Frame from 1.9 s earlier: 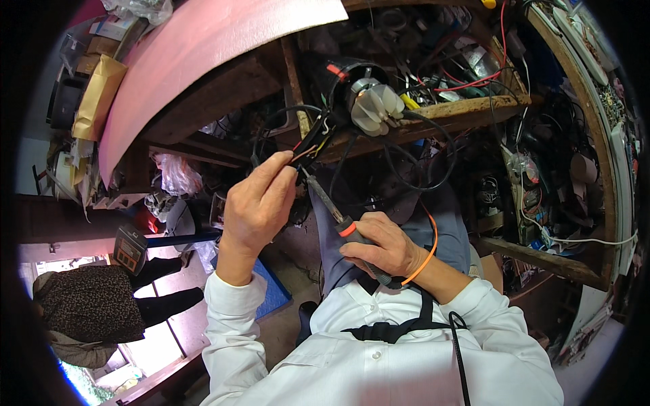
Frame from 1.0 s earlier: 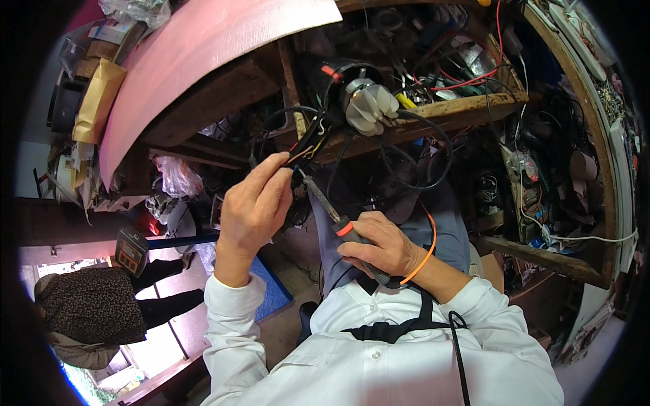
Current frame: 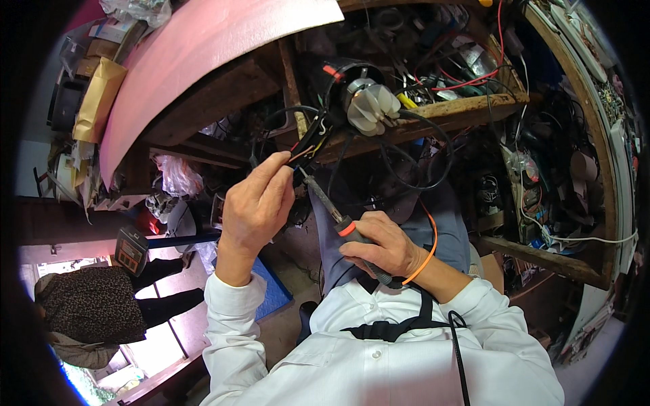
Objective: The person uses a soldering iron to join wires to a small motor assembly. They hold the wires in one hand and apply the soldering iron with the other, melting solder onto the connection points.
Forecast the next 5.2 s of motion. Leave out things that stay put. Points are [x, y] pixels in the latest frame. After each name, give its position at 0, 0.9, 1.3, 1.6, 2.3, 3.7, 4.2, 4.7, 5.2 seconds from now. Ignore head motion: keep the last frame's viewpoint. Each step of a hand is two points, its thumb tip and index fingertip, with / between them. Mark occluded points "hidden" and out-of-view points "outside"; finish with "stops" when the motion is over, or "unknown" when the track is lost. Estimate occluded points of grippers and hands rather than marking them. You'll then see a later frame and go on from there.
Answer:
soldering iron with grey and orange handle: [346, 226] [347, 225] [346, 226] [347, 226] [347, 226] [347, 228] [346, 227] [349, 226] [366, 228]
right hand: [350, 257]/[342, 247] [354, 257]/[344, 245] [353, 256]/[343, 246] [353, 256]/[344, 245] [351, 258]/[343, 246] [352, 259]/[343, 248] [351, 260]/[343, 248] [353, 259]/[345, 247] [364, 259]/[362, 249]

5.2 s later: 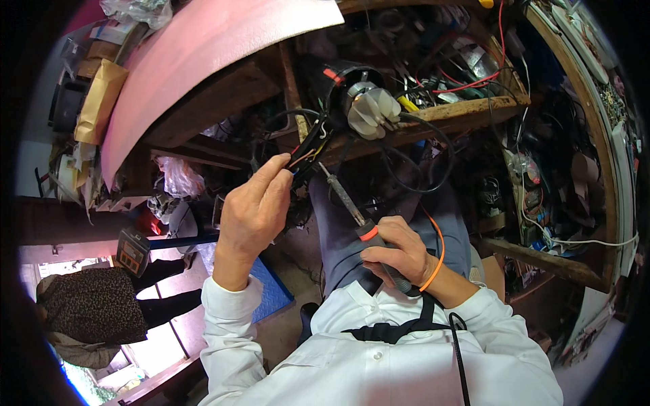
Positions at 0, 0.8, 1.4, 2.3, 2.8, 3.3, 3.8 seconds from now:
soldering iron with grey and orange handle: [367, 230] [375, 228] [351, 230] [346, 231] stops
right hand: [364, 262]/[362, 252] [369, 258]/[371, 252] [352, 261]/[348, 252] [347, 260]/[343, 253] stops

